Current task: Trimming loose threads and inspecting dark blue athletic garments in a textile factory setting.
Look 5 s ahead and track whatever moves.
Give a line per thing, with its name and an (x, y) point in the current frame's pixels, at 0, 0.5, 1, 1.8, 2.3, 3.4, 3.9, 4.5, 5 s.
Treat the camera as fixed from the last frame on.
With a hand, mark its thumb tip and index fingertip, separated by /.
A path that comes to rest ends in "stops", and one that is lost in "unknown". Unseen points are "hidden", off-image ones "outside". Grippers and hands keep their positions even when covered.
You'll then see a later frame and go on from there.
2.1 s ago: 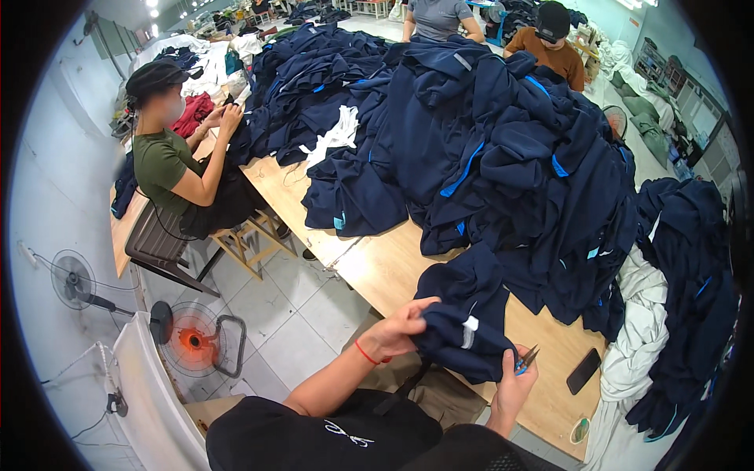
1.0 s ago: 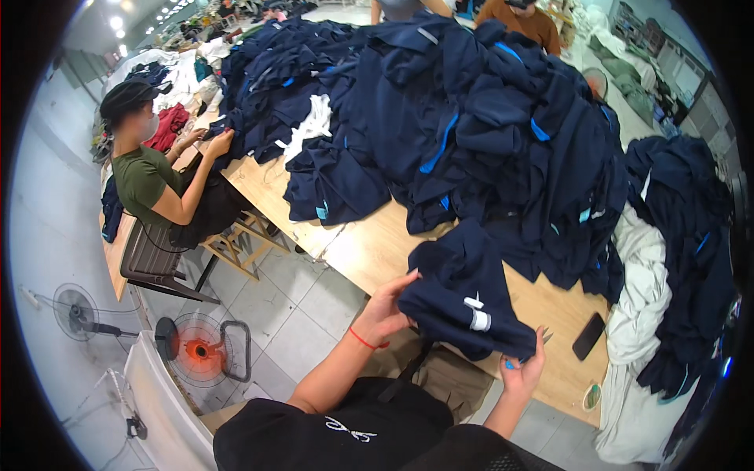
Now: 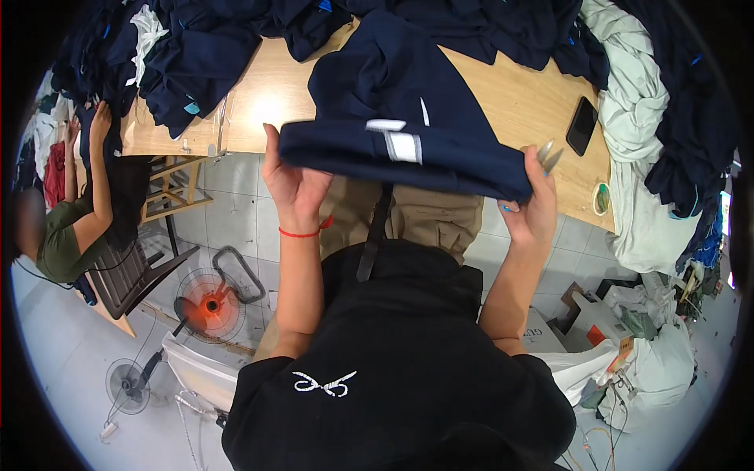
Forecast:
navy athletic shorts: (398, 112) (397, 101) (397, 92) (396, 107) (394, 109) (391, 106) stops
blue thread snips: (536, 174) (524, 179) (522, 151) (525, 122) (507, 124) (505, 141) (516, 124) (521, 135) (521, 135)
left hand: (258, 133)/(291, 118) (251, 139)/(313, 102) (436, 158)/(434, 136) (442, 230)/(443, 200) (454, 216)/(438, 214) (380, 147)/(405, 164) (359, 145)/(363, 137) (309, 66)/(310, 59) (174, 17)/(162, 16)
right hand: (532, 148)/(526, 158) (523, 151)/(519, 142) (501, 136)/(481, 128) (502, 107)/(482, 97) (482, 109)/(467, 101) (497, 140)/(501, 129) (487, 141)/(502, 117) (451, 110)/(453, 109) (413, 135)/(418, 134)

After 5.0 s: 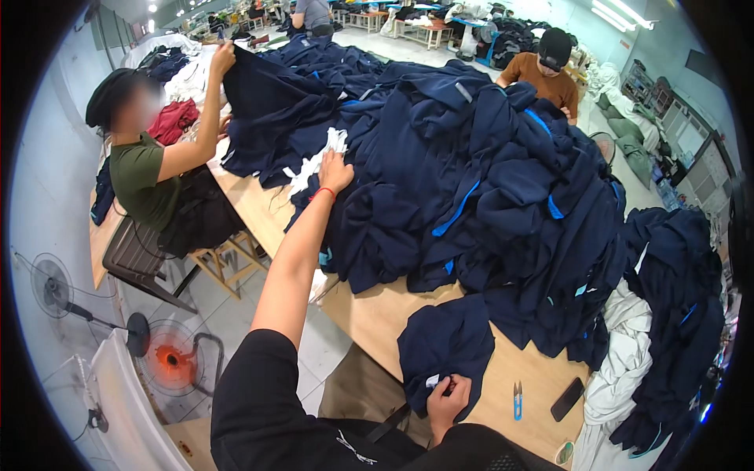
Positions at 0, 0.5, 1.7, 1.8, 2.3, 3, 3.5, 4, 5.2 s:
navy athletic shorts: (445, 351) (446, 353) (459, 353) (458, 353) (456, 352) (460, 348) (460, 349) (458, 347) (463, 359)
white fabric strip: hidden (342, 150) (466, 390) (475, 387) (443, 370) (447, 392) (448, 402) (455, 389) (447, 411)
left hand: (348, 166)/(341, 152) (344, 158)/(342, 149) (455, 382)/(466, 386) (451, 371)/(464, 378) (451, 373)/(462, 379) (449, 383)/(449, 384) (442, 407)/(438, 403) (437, 392)/(444, 387) (421, 361)/(412, 393)
right hand: (448, 379)/(452, 380) (448, 381)/(451, 382) (470, 393)/(465, 386) (480, 393)/(470, 392) (451, 396)/(457, 364) (457, 397)/(459, 393) (452, 400)/(450, 402) (446, 392)/(451, 383) (498, 411)/(489, 426)

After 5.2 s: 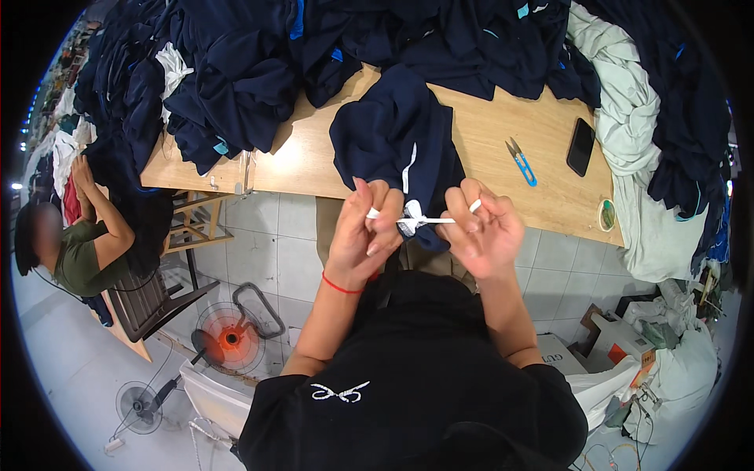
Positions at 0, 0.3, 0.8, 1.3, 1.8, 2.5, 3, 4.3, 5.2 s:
navy athletic shorts: (396, 141) (397, 140) (400, 141) (393, 144) (393, 137) (394, 138) (397, 141) (402, 171) (399, 173)
white fabric strip: (418, 219) (430, 209) (415, 216) (406, 225) (413, 190) (399, 193) (390, 191) hidden hidden
left hand: (348, 173)/(363, 217) (410, 207)/(396, 203) (414, 207)/(415, 216) (421, 235)/(419, 233) (402, 201)/(406, 193) (396, 203)/(402, 196) (369, 180)/(377, 181) (357, 174)/(356, 169) (352, 186)/(347, 182)
right hand: (489, 190)/(489, 216) (497, 189)/(501, 208) (415, 270)/(431, 268) (411, 189)/(415, 191) (415, 177)/(417, 176) (414, 204)/(417, 191) (429, 191)/(435, 168) (476, 193)/(474, 190) (422, 224)/(417, 222)

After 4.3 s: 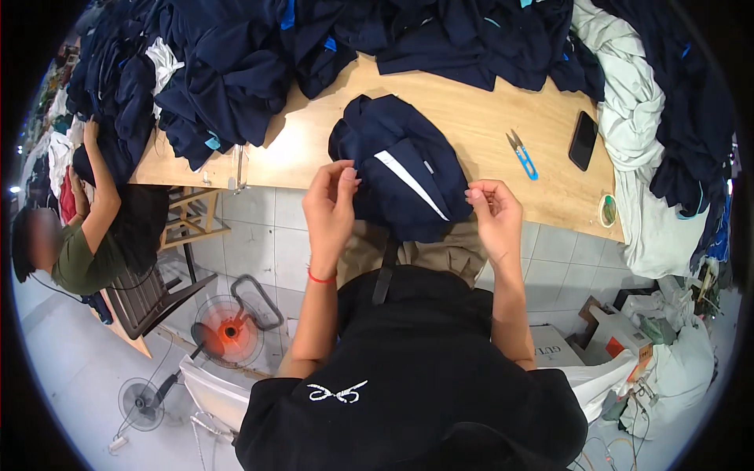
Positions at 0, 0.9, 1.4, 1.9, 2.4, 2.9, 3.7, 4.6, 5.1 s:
navy athletic shorts: (398, 165) (395, 165) (392, 164) (395, 184) (403, 176) (407, 167) (387, 165) stops
blue thread snips: (522, 155) (522, 155) (522, 155) (522, 155) (522, 155) (522, 155) (515, 156) (449, 207) (451, 205)
left hand: (351, 168)/(351, 163) (347, 180)/(342, 176) (394, 213)/(389, 214) (277, 188)/(292, 190) (283, 178)/(303, 156) (291, 176)/(325, 139) (407, 189)/(325, 131) (407, 198)/(334, 132) (408, 200)/(336, 132)
right hand: (475, 187)/(473, 183) (419, 219)/(414, 217) (415, 194)/(417, 182) (506, 175)/(488, 177) (497, 168)/(472, 170) (507, 169)/(494, 159) (513, 166)/(519, 154) (428, 214)/(450, 197) (428, 209)/(451, 197)

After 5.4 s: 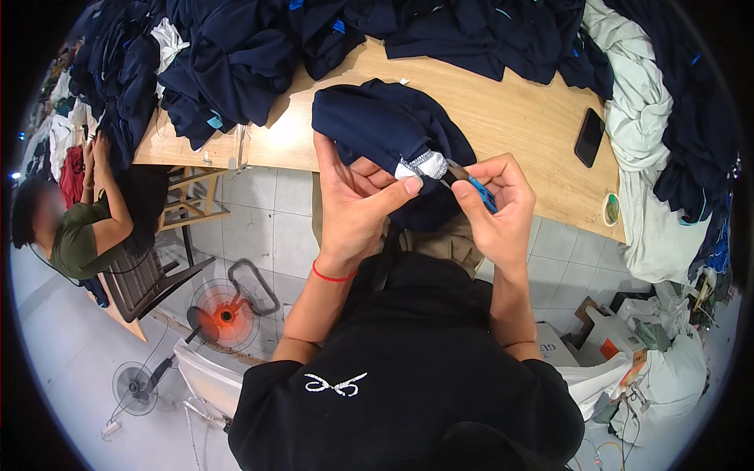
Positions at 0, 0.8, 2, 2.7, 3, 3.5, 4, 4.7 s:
navy athletic shorts: (396, 139) (394, 139) (392, 139) (385, 147) (368, 144) (372, 143) (370, 164) outside
blue thread snips: (471, 185) (454, 193) (449, 192) (519, 164) (531, 161) (568, 183) (533, 168) (447, 44)
white fabric strip: (404, 81) (404, 81) (404, 81) (404, 81) (404, 81) (463, 93) (425, 114) hidden
left hand: (412, 178)/(343, 108) (407, 176)/(342, 111) (405, 178)/(334, 111) (304, 157)/(288, 131) (390, 189)/(389, 152) (257, 105)/(256, 89) (363, 144)/(366, 121) outside
right hand: (450, 184)/(467, 178) (427, 196)/(453, 184) (427, 194)/(447, 184) (507, 160)/(515, 150) (528, 162)/(535, 159) (570, 169)/(569, 169) (542, 136)/(540, 134) (437, 19)/(437, 25)

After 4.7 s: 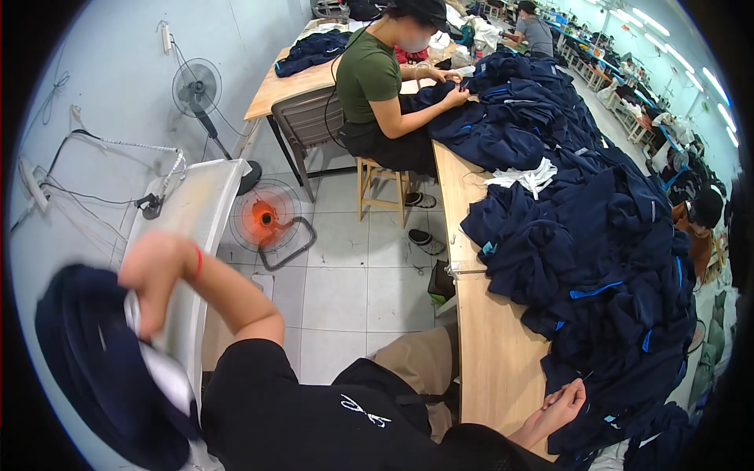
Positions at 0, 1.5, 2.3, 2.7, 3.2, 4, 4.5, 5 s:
blue thread snips: (568, 392) (500, 432) (494, 465) (516, 470) (512, 458) outside outside outside
navy athletic shorts: hidden (563, 272) (510, 406) (507, 406) (491, 410) (576, 424) (517, 394) (511, 395)
left hand: (109, 315)/(112, 309) (548, 294)/(546, 292) (506, 374)/(518, 341) (513, 359)/(511, 354) (517, 373)/(519, 353) (538, 332)/(549, 331) (462, 356)/(478, 346) (456, 361)/(462, 347)
right hand: (580, 381)/(576, 382) (502, 428)/(518, 428) (506, 454)/(509, 460) (522, 451)/(522, 450) (516, 443)/(512, 447) outside (485, 468)/outside (482, 452)/(496, 453)

